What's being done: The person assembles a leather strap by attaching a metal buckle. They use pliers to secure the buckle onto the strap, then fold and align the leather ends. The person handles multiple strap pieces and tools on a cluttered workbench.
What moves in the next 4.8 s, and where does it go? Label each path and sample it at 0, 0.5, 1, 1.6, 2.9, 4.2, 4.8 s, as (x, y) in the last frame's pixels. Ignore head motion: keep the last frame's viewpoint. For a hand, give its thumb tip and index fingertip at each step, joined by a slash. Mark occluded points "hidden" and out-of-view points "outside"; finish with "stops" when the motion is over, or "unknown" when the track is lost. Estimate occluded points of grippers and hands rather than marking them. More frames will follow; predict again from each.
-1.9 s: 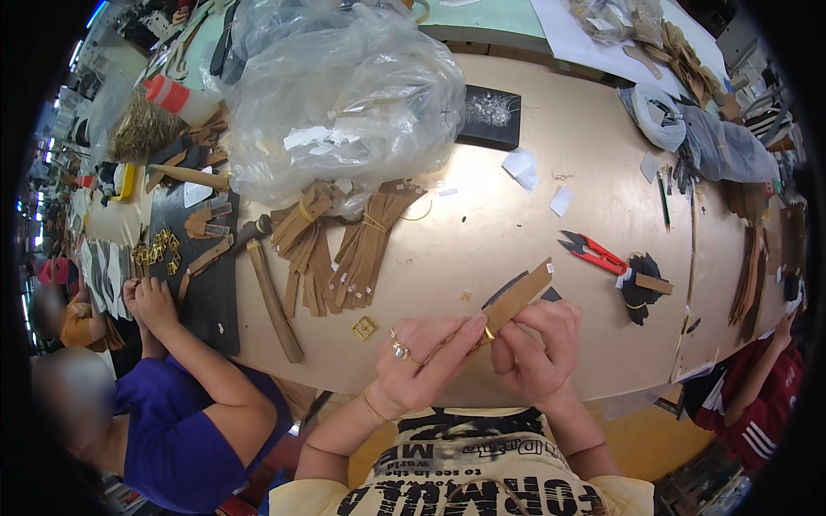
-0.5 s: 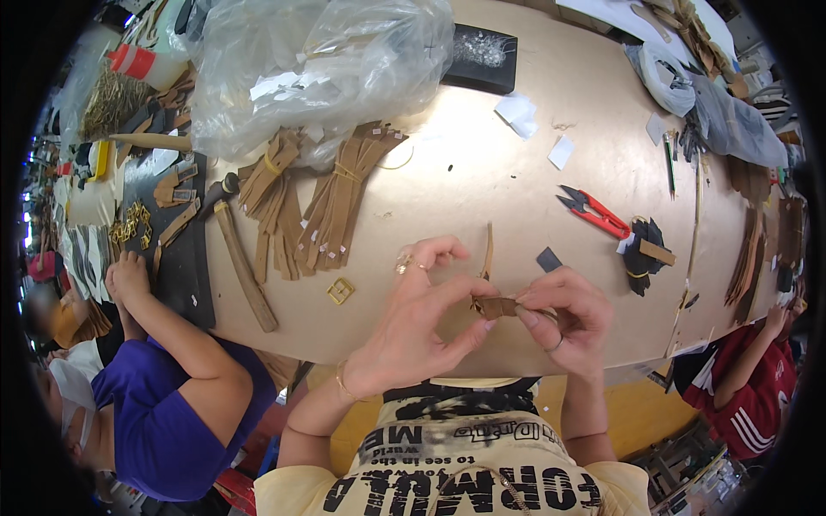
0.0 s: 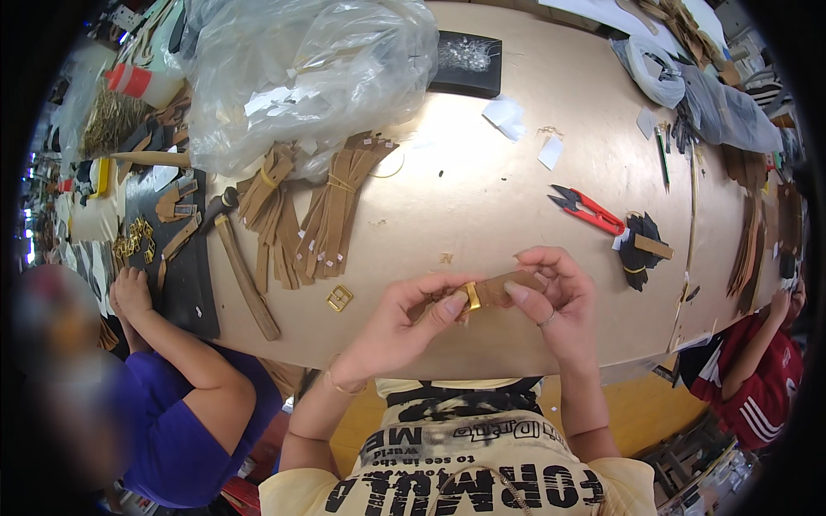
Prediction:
brown leather strap: (496, 290) (486, 290) (474, 260) (448, 278) (459, 275) (476, 252) (451, 250)
gold metal buckle: (471, 295) (452, 289) (451, 244) (430, 261) (433, 299) (456, 271) (433, 269)
left hand: (468, 305)/(480, 290) (445, 292)/(457, 285) (440, 260)/(446, 235) (405, 277)/(433, 244) (428, 307)/(430, 300) (454, 277)/(458, 260) (436, 281)/(436, 266)
right hand: (514, 292)/(519, 256) (508, 288)/(519, 251) (500, 265)/(482, 235) (481, 268)/(477, 257) (486, 289)/(481, 263) (487, 271)/(496, 245) (519, 313)/(543, 302)

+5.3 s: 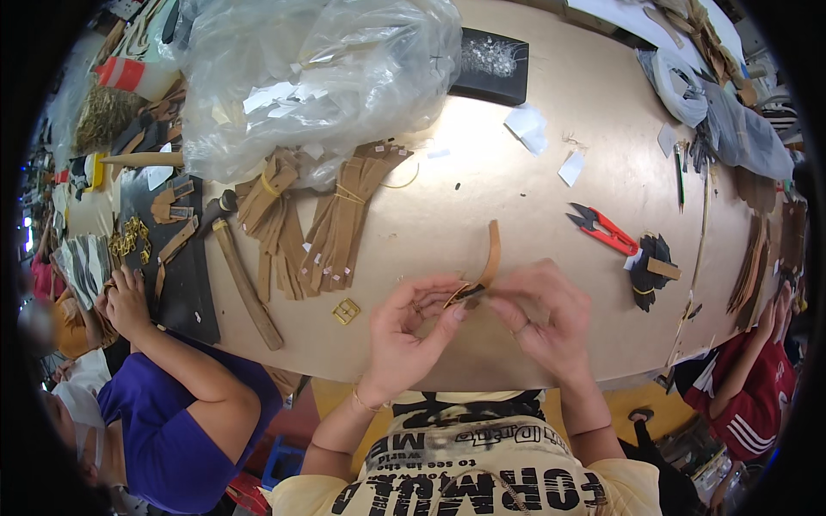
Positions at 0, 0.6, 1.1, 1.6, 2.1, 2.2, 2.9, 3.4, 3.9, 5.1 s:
brown leather strap: (484, 281) (488, 290) (488, 300) (500, 303) (505, 316) (497, 324) (496, 329) (492, 357) (502, 318) (486, 299)
gold metal buckle: (457, 294) (457, 295) (463, 302) (473, 307) (468, 333) (464, 333) (465, 338) (468, 356) (466, 326) (462, 304)
left hand: (460, 312)/(452, 273) (458, 310)/(447, 270) (464, 320)/(455, 276) (477, 323)/(467, 272) (474, 343)/(484, 313) (476, 349)/(478, 320) (472, 369)/(474, 320) (476, 393)/(477, 339) (470, 348)/(479, 316) (468, 320)/(476, 275)
right hand: (489, 304)/(501, 285) (492, 312)/(520, 264) (498, 322)/(512, 303) (497, 317)/(515, 288) (496, 329)/(501, 303) (498, 332)/(508, 313) (500, 343)/(508, 320) (504, 361)/(530, 353) (506, 328)/(525, 316) (505, 308)/(510, 297)

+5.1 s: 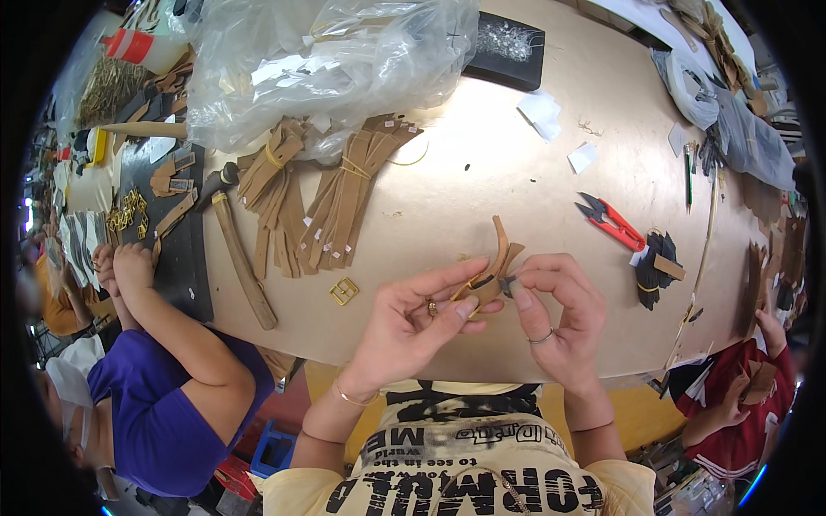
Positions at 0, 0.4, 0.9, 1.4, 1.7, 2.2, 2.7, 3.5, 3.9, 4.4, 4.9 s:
brown leather strap: (492, 284) (491, 280) (489, 288) (503, 291) (501, 296) (497, 299) (500, 320) (488, 282) (447, 261) (439, 262) (459, 239)
gold metal buckle: (466, 288) (460, 287) (463, 287) (468, 287) (469, 286) (469, 296) (486, 326) (474, 279) (480, 268) (470, 252) (462, 266)
left hand: (472, 304)/(482, 259) (471, 297)/(483, 264) (476, 298)/(489, 266) (474, 304)/(472, 240) (476, 305)/(469, 234) (472, 317)/(470, 259) (473, 331)/(467, 256) (446, 273)/(460, 257) (452, 274)/(460, 246) (436, 275)/(456, 254) (424, 278)/(440, 252)
right hand: (510, 295)/(516, 284) (505, 301)/(509, 288) (513, 297)/(509, 287) (503, 304)/(518, 280) (500, 310)/(517, 290) (513, 321)/(519, 312) (516, 326)/(526, 321) (515, 299)/(511, 270) (519, 275)/(529, 243) (471, 277)/(491, 247) (467, 298)/(486, 279)

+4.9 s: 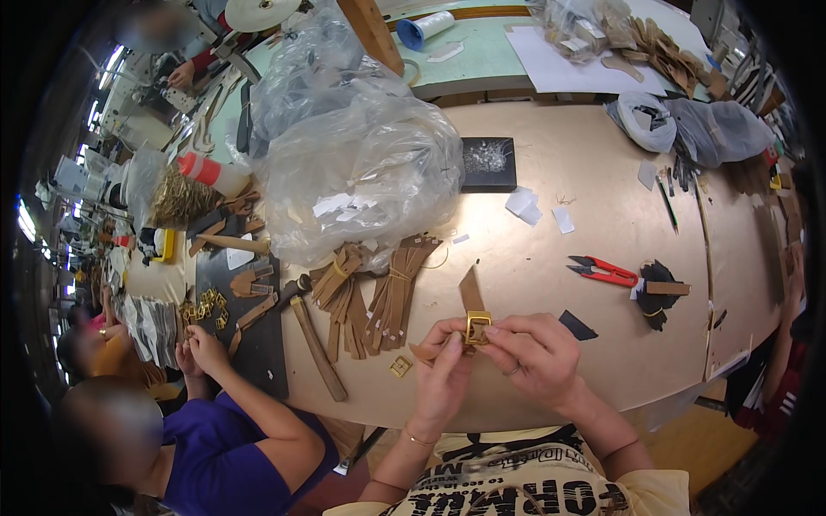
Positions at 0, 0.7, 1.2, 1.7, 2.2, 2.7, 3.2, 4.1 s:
brown leather strap: (472, 310) (454, 346) (488, 349) (500, 359) (505, 358) (503, 368) (503, 348) (518, 345)
gold metal buckle: (478, 328) (485, 352) (488, 349) (472, 362) (467, 369) (479, 361) (490, 355) (497, 356)
left hand: (452, 340)/(462, 321) (456, 350)/(457, 325) (487, 365)/(473, 326) (480, 368)/(474, 341) (489, 382)/(488, 361) (484, 381)/(493, 371) (489, 365)/(486, 345) (508, 370)/(489, 346)
right hand: (485, 349)/(493, 332) (507, 357)/(493, 324) (507, 359)/(500, 319) (503, 372)/(498, 334) (510, 374)/(516, 337) (523, 377)/(517, 347) (536, 347)/(526, 342) (533, 362)/(533, 348)

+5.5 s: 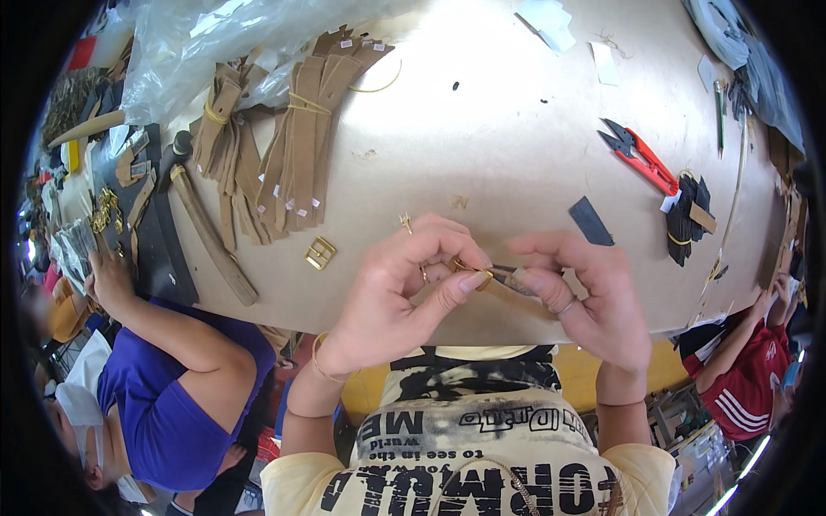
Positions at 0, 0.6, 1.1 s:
brown leather strap: (514, 279) (524, 302) (524, 308)
gold metal buckle: (475, 272) (493, 278) (493, 287)
right hand: (524, 277)/(517, 254) (532, 288)/(527, 276) (531, 297)/(525, 281)

